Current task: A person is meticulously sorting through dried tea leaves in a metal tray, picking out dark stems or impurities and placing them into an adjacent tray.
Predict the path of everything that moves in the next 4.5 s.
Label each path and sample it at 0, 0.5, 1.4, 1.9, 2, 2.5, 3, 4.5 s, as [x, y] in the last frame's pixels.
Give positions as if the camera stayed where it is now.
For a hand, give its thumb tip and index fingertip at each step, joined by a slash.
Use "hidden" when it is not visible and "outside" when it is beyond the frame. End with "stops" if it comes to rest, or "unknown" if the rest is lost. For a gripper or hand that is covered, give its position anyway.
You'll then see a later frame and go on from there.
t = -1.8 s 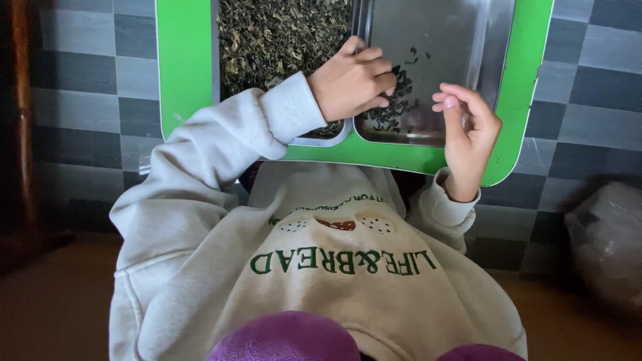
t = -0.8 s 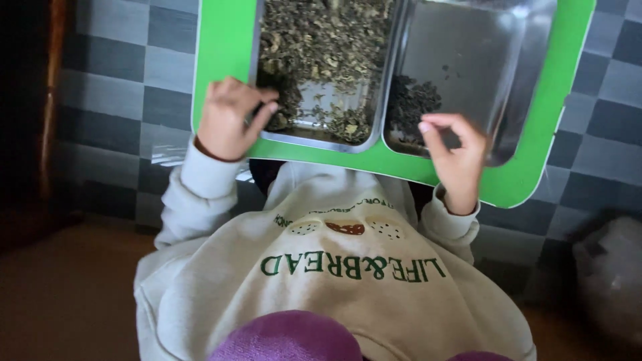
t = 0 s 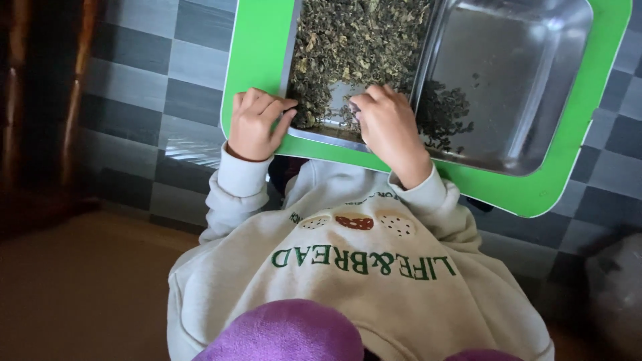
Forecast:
left hand: [295, 111]/[294, 105] [309, 112]/[307, 111] [318, 84]/[336, 84] [295, 90]/[310, 88] [294, 90]/[308, 87] [305, 90]/[315, 83] [318, 87]/[324, 83] [308, 94]/[311, 85]
right hand: [360, 115]/[355, 106] [351, 122]/[344, 115] [362, 140]/[362, 133] [361, 138]/[359, 135] [364, 138]/[360, 134] [365, 136]/[360, 132] [363, 130]/[362, 129] [339, 105]/[341, 95]

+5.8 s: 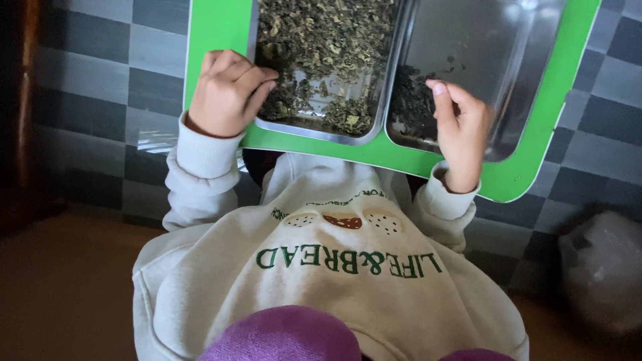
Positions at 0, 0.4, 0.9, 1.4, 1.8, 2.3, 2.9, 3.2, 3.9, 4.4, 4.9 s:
left hand: [274, 80]/[273, 75] [293, 88]/[287, 87] [295, 81]/[300, 87] [296, 87]/[302, 75] [303, 91]/[304, 78] [301, 87]/[304, 79] [288, 76]/[291, 71] [282, 74]/[294, 63] [347, 128]/[351, 111] [316, 108]/[310, 113] [299, 83]/[295, 80]
right hand: [440, 85]/[429, 81] [454, 91]/[438, 89] [474, 96]/[454, 94] [465, 95]/[447, 95] [457, 96]/[440, 95] [450, 96]/[433, 96] [414, 100]/[401, 100] [387, 105]/[379, 104] [344, 126]/[347, 119] [387, 114]/[387, 109] [445, 96]/[444, 87]

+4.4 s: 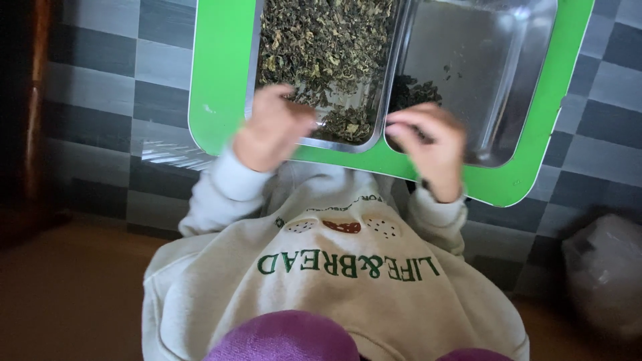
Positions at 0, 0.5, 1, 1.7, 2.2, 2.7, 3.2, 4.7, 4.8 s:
left hand: [318, 118]/[313, 123] [301, 93]/[298, 91] [300, 96]/[310, 85] [297, 90]/[307, 84] [418, 107]/[421, 108] [303, 72]/[297, 70] [314, 85]/[320, 78] [361, 144]/[364, 138] [360, 140]/[364, 134]
right hand: [387, 122]/[388, 118] [444, 105]/[442, 96] [433, 109]/[431, 101] [435, 109]/[433, 102] [461, 104]/[456, 103] [463, 107]/[454, 109] [455, 109]/[447, 111] [369, 144]/[359, 138] [373, 139]/[363, 136]

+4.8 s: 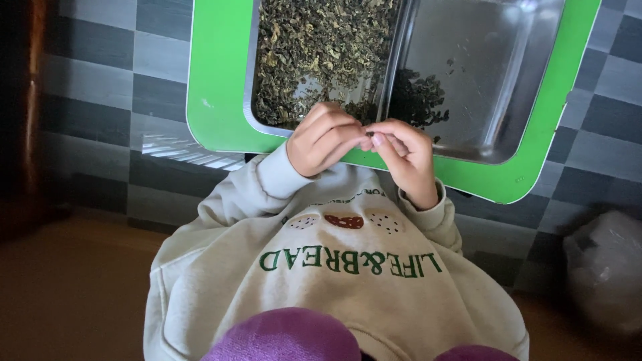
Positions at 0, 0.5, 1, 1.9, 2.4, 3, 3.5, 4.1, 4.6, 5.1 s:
left hand: [362, 137]/[366, 131] [364, 135]/[368, 133] [302, 115]/[297, 116] [299, 96]/[298, 94] [317, 103]/[322, 107] [317, 88]/[324, 85] [287, 82]/[295, 80] [294, 95]/[294, 90] [305, 95]/[299, 84] [301, 91]/[300, 80]
right hand: [375, 136]/[365, 132] [376, 136]/[370, 131] [441, 111]/[442, 101] [431, 114]/[429, 105] [430, 113]/[426, 105] [427, 117]/[424, 107] [424, 119]/[421, 108] [325, 119]/[323, 112] [322, 114]/[315, 107] [319, 112]/[317, 103]

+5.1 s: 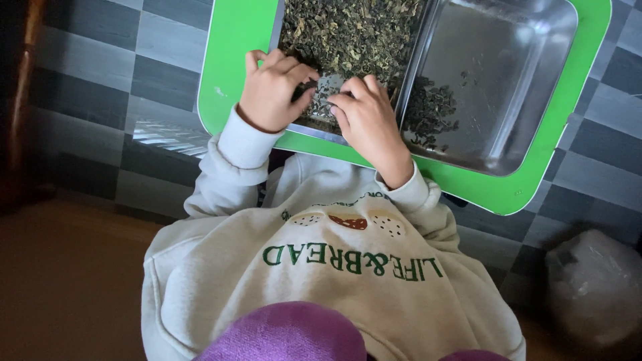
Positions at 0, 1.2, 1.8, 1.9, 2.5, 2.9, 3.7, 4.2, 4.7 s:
left hand: [315, 86]/[315, 75] [325, 95]/[323, 82] [400, 87]/[423, 76] [348, 57]/[368, 50] [316, 75]/[316, 68] [313, 70]/[314, 71] [319, 84]/[317, 83] [364, 86]/[371, 98] [416, 84]/[411, 93]
right hand: [332, 109]/[331, 100] [445, 105]/[441, 102] [478, 109]/[468, 105] [474, 111]/[464, 107] [460, 114]/[452, 109] [458, 115]/[449, 110] [450, 115]/[444, 110] [461, 119]/[454, 116] [478, 127]/[469, 124]

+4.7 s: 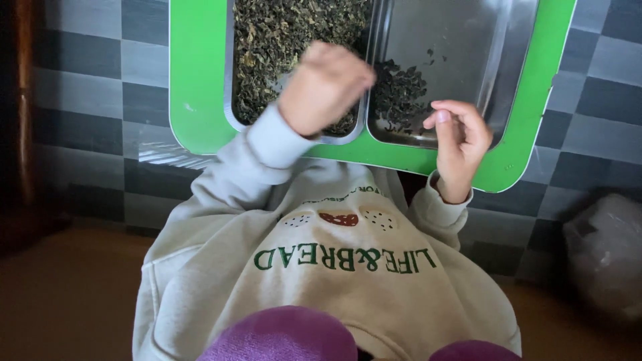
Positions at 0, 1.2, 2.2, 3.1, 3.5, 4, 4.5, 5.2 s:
small dark tea leaf piece: hidden hidden hidden [277, 99] [277, 105] [294, 116] hidden hidden
left hand: [373, 74]/[371, 84] [276, 96]/[283, 86] [289, 93]/[291, 96] [278, 103]/[280, 96] [280, 107]/[281, 100] [299, 124]/[295, 114] [359, 148]/[349, 119] [313, 111]/[318, 102]
right hand: [443, 110]/[435, 107] [409, 119]/[402, 114] [402, 119]/[395, 116] [319, 112]/[311, 113] [316, 108]/[315, 106] [371, 100]/[362, 82] [367, 99]/[343, 99] [447, 95]/[449, 64]

